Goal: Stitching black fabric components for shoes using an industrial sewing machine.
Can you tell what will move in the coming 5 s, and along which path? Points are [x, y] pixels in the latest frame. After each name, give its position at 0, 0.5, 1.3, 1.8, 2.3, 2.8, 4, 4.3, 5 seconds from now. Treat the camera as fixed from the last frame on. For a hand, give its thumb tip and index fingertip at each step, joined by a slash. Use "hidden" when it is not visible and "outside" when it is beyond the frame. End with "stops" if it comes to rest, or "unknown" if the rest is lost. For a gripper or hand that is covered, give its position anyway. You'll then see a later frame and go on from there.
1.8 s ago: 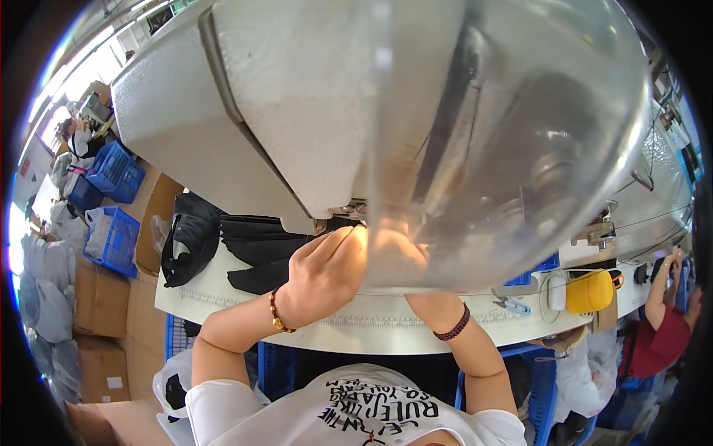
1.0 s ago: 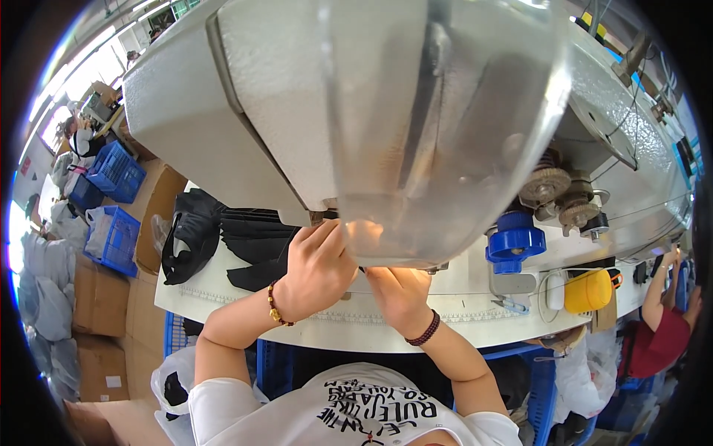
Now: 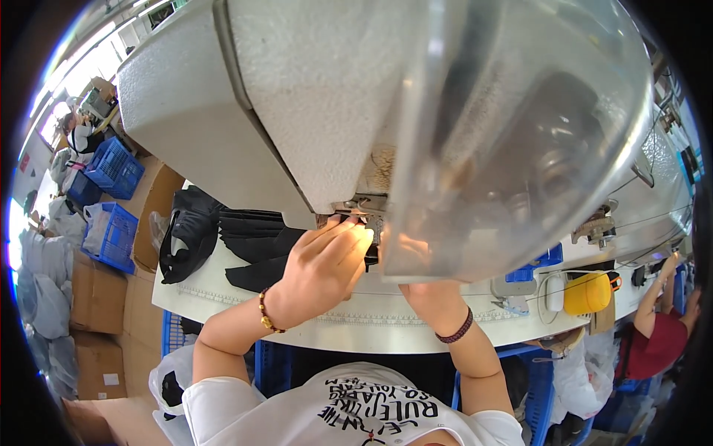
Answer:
black fabric shoe upper: [371, 250] [367, 248] [374, 248] [341, 248] [373, 271] [379, 279] [371, 264] [347, 243] hidden
left hand: [354, 258]/[362, 241] [345, 246]/[359, 228] [352, 248]/[362, 231] [328, 237]/[340, 226] [350, 263]/[363, 239] [358, 257]/[365, 236] [367, 280]/[370, 243] [375, 266]/[376, 246] [353, 278]/[364, 266]
right hand: [397, 267]/[388, 250] [388, 251]/[385, 233] [394, 253]/[391, 239] [359, 268]/[360, 243] [393, 260]/[396, 253] [400, 254]/[399, 243] [402, 250]/[402, 228] [414, 248]/[417, 229] [402, 253]/[403, 245]

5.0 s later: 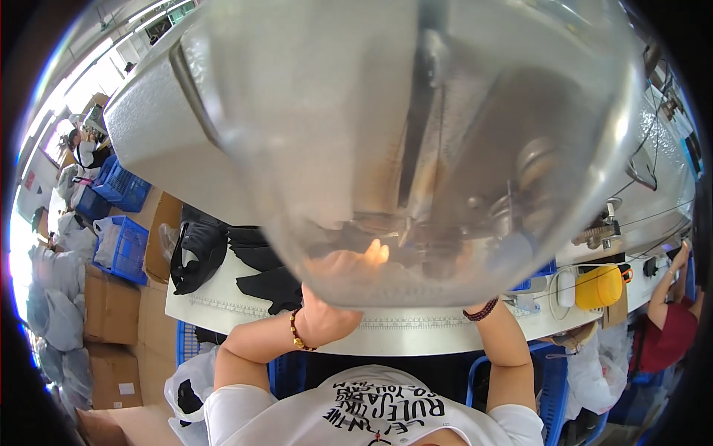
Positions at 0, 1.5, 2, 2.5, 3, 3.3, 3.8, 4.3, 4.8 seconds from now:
black fabric shoe upper: hidden [387, 253] [397, 257] [393, 268] [386, 269] [384, 271] [385, 266] [385, 271] [384, 273]
left hand: [361, 284]/[370, 272] [371, 271]/[374, 242] [378, 270]/[387, 247] [371, 267]/[380, 252] [356, 271]/[372, 248] [355, 270]/[370, 247] [345, 262]/[366, 243] [343, 277]/[357, 267] [348, 281]/[358, 273]
right hand: [409, 257]/[409, 249] [420, 264]/[415, 254] [389, 291]/[392, 260] [431, 259]/[426, 250] [404, 278]/[404, 262] [396, 282]/[395, 269] [405, 277]/[406, 252] [408, 284]/[405, 271] [407, 281]/[406, 273]

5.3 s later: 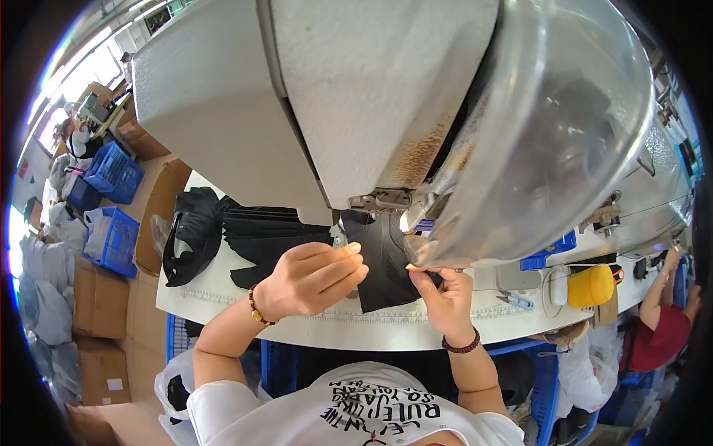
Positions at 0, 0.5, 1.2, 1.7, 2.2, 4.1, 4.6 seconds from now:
black fabric shoe upper: [384, 262] [387, 266] [398, 269] [396, 254] [384, 229] [196, 224] [193, 230]
left hand: [351, 272]/[358, 268] [346, 261]/[357, 253] [341, 240]/[359, 229] [346, 239]/[362, 227] [348, 254]/[365, 234] [199, 255]/[185, 252] [301, 273]/[298, 258]
right hand: [408, 274]/[405, 267] [418, 264]/[427, 243] [415, 253]/[414, 249] [414, 248]/[415, 242] [409, 272]/[405, 261] [498, 316]/[495, 298] [490, 391]/[510, 377]

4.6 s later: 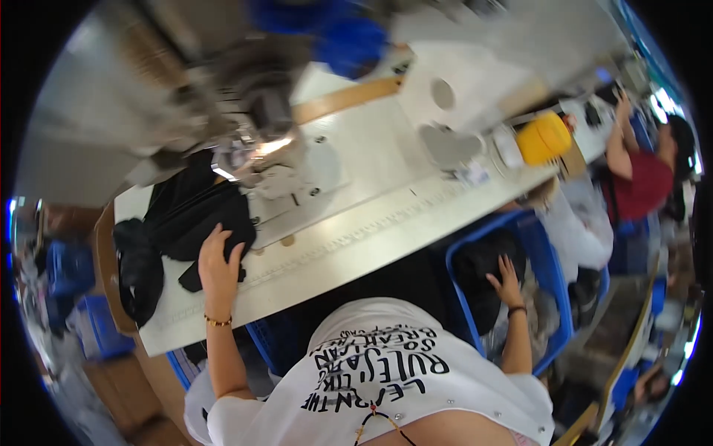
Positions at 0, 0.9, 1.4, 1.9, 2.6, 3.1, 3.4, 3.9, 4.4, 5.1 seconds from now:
black fabric shoe upper: [487, 273] [408, 235] [286, 180] [286, 184] [279, 191] [278, 192] [276, 195] [272, 190] [277, 192] [294, 187]
flat black fabric panel: [214, 236] [225, 236] [232, 215] [238, 199] [234, 181] hidden hidden hidden hidden hidden
left hand: [238, 245]/[228, 233] [236, 229]/[215, 210] [246, 229]/[225, 197] [264, 211]/[263, 182] [256, 202]/[260, 169] [250, 201]/[259, 167] [246, 206]/[258, 173] [234, 190]/[242, 165] [236, 206]/[247, 179] [267, 192]/[264, 166]
right hand: [486, 278]/[501, 257] [560, 233]/[562, 221] [332, 175]/[296, 168] [322, 196]/[291, 182] [323, 195]/[287, 177] [321, 191]/[280, 171] [326, 196]/[281, 176] [325, 192]/[278, 174] [329, 192]/[305, 188] [338, 143]/[326, 127]

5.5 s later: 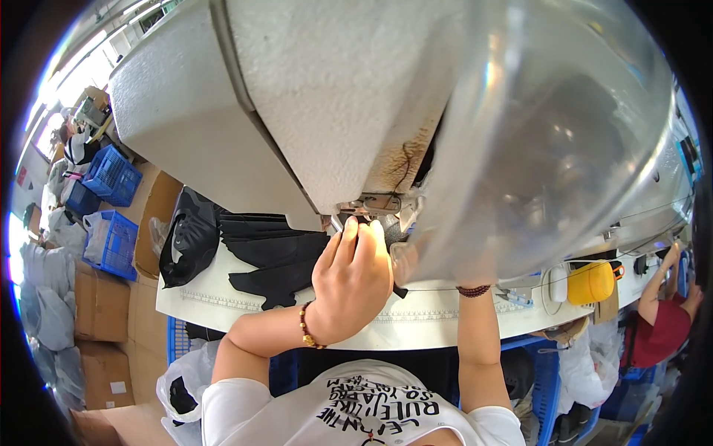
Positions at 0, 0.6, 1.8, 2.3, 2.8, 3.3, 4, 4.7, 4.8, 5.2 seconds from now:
black fabric shoe upper: [396, 256] [393, 266] [387, 256] [369, 270] [411, 230] [381, 256] [384, 251] stops
flat black fabric panel: hidden [350, 225] [348, 228] hidden hidden hidden [343, 238] [343, 233] [342, 232] hidden
left hand: [377, 259]/[370, 233] [348, 301]/[371, 266] [357, 270]/[371, 249] [336, 266]/[358, 238] [363, 252]/[361, 242] [341, 237]/[332, 255] [361, 288]/[373, 262] [362, 275]/[375, 250] [363, 274]/[376, 250] [360, 262]/[377, 237]
right hand: [434, 223]/[433, 204] [392, 285]/[401, 250] [392, 279]/[390, 254] [382, 270]/[385, 246] [376, 266]/[380, 234] [393, 267]/[406, 232] [393, 274]/[397, 252] [394, 272]/[396, 253] [394, 268]/[394, 252] [397, 260]/[395, 249]

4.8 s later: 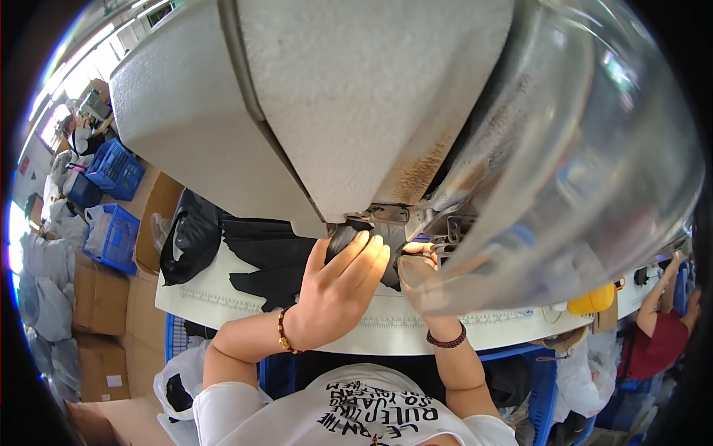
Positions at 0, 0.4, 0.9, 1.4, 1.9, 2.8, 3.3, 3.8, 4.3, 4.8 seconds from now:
black fabric shoe upper: [393, 254] [388, 252] [381, 254] [383, 243] [381, 254] [385, 279] [375, 266] [374, 271] [369, 263] [372, 262]
left hand: [366, 280]/[380, 256] [363, 268]/[381, 243] [354, 264]/[380, 236] [367, 271]/[377, 250] [346, 257]/[371, 232] [356, 259]/[372, 240] [344, 251]/[365, 235] [356, 252]/[363, 237] [359, 237]/[342, 211] [341, 253]/[362, 242]
right hand: [397, 273]/[397, 257] [400, 266]/[398, 254] [398, 275]/[392, 272] [378, 287]/[371, 270] [425, 269]/[419, 243] [408, 272]/[401, 251] [392, 280]/[395, 258] [396, 266]/[392, 232] [417, 259]/[404, 239] [416, 235]/[401, 217]

